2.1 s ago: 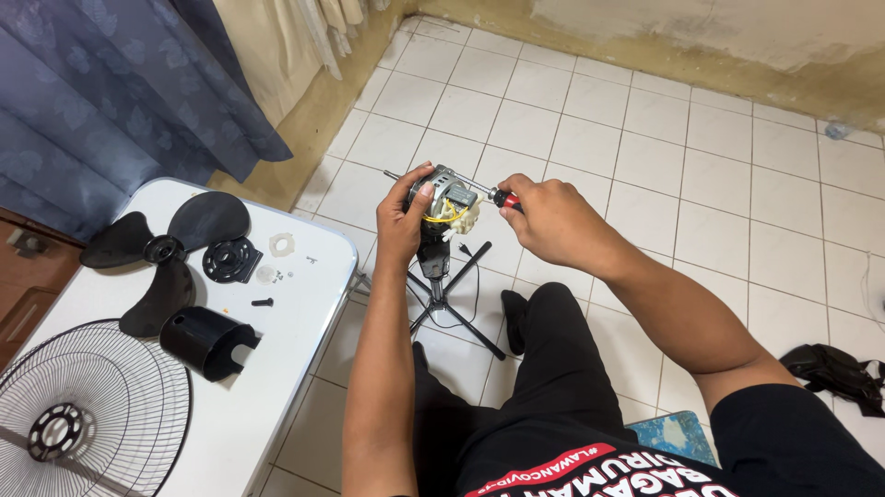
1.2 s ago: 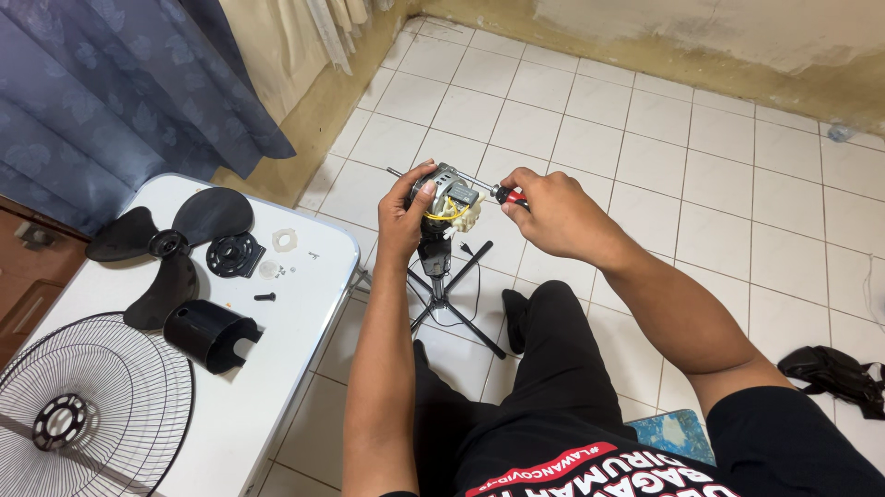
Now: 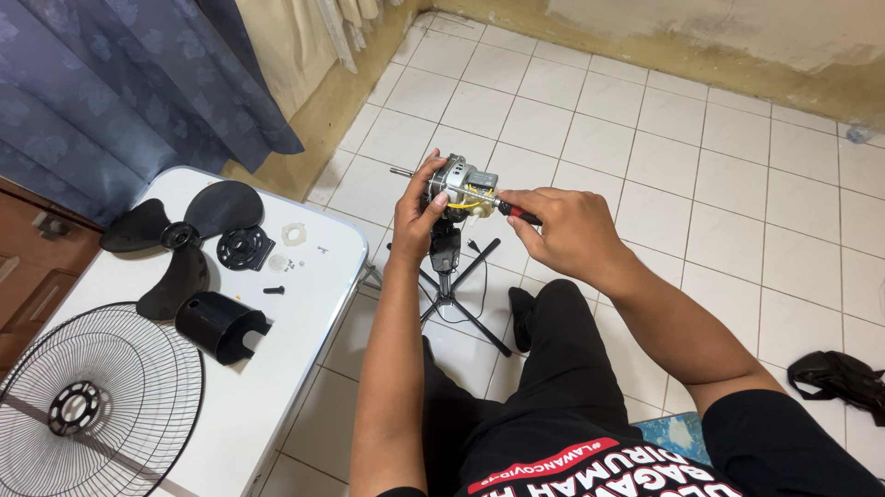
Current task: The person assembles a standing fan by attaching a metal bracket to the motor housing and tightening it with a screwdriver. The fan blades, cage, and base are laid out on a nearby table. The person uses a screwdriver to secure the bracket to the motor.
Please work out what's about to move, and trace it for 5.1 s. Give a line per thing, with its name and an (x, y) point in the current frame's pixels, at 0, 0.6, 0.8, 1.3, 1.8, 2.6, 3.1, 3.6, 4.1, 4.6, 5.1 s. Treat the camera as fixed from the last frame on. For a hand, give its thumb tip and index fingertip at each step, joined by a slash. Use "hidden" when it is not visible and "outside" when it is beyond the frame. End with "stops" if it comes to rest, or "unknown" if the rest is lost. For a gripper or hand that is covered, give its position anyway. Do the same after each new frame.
red and black screwdriver: (502, 206) (501, 206) (501, 209) (493, 206) (496, 206) (495, 206) (494, 208) (494, 206) (522, 207) (527, 233) (499, 195)
silver fan motor with yellow wires: (458, 188) (456, 186) (456, 187) (457, 187) (457, 188) (454, 185) (454, 186) (451, 185) (449, 171) (448, 165) (454, 169)
left hand: (446, 196)/(442, 160) (443, 195)/(441, 160) (442, 193)/(441, 160) (443, 192)/(441, 160) (444, 191)/(442, 160) (444, 188)/(440, 158) (444, 191)/(440, 159) (443, 189)/(439, 158) (441, 189)/(428, 153) (441, 183)/(425, 155) (437, 178)/(435, 150)
right hand: (512, 219)/(500, 196) (509, 218)/(498, 196) (510, 221)/(499, 199) (504, 221)/(493, 199) (502, 220)/(492, 197) (497, 219)/(492, 195) (499, 220)/(480, 197) (498, 218)/(478, 195) (526, 225)/(514, 195) (530, 246)/(517, 222) (500, 205)/(490, 185)

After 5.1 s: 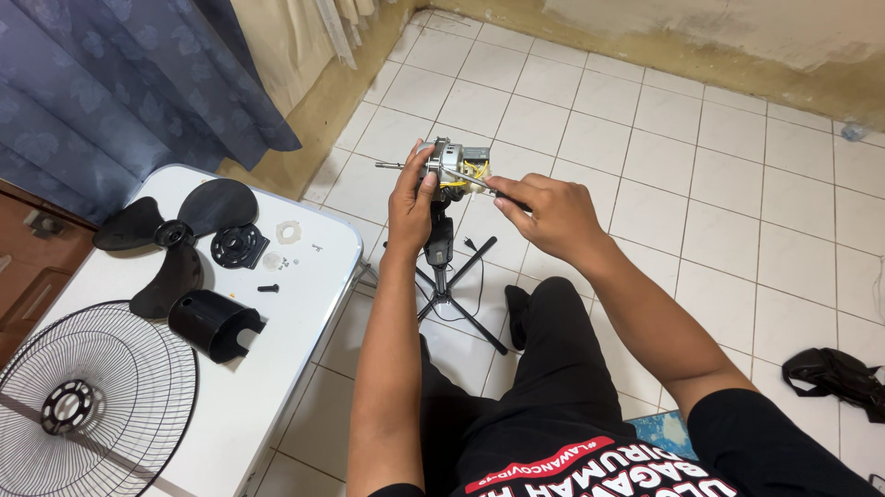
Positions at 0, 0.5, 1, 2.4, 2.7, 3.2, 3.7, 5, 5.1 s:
red and black screwdriver: (495, 192) (487, 188) (487, 185) (489, 188) (489, 187) (483, 185) (482, 184) (533, 214) (526, 217)
left hand: (433, 175)/(432, 147) (431, 174)/(430, 148) (433, 175)/(433, 150) (437, 180)/(432, 155) (436, 181)/(432, 156) (434, 179)/(432, 154) (434, 181)/(433, 155) (432, 185)/(403, 164) (431, 185)/(400, 176)
right hand: (496, 202)/(486, 182) (493, 203)/(484, 184) (499, 202)/(483, 185) (493, 204)/(486, 181) (495, 203)/(486, 182) (494, 201)/(485, 180) (491, 200)/(482, 181) (529, 225)/(526, 207) (523, 232)/(519, 209)

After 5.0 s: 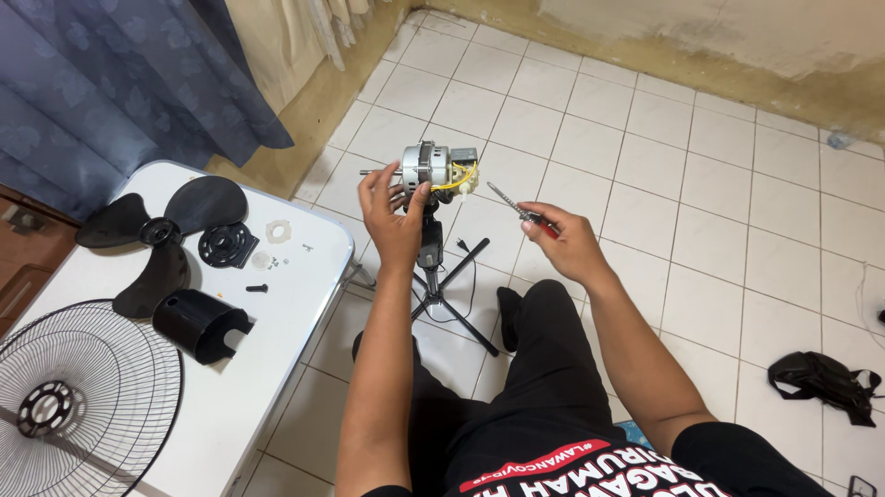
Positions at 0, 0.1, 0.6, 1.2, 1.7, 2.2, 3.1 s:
red and black screwdriver: (527, 215) (519, 219) (493, 217) (488, 215) stops
left hand: (426, 185)/(397, 162) (425, 184)/(394, 175) (425, 185)/(409, 173) stops
right hand: (522, 226)/(519, 208) (516, 233)/(513, 210) (500, 229)/(490, 208) (493, 227)/(483, 206) stops

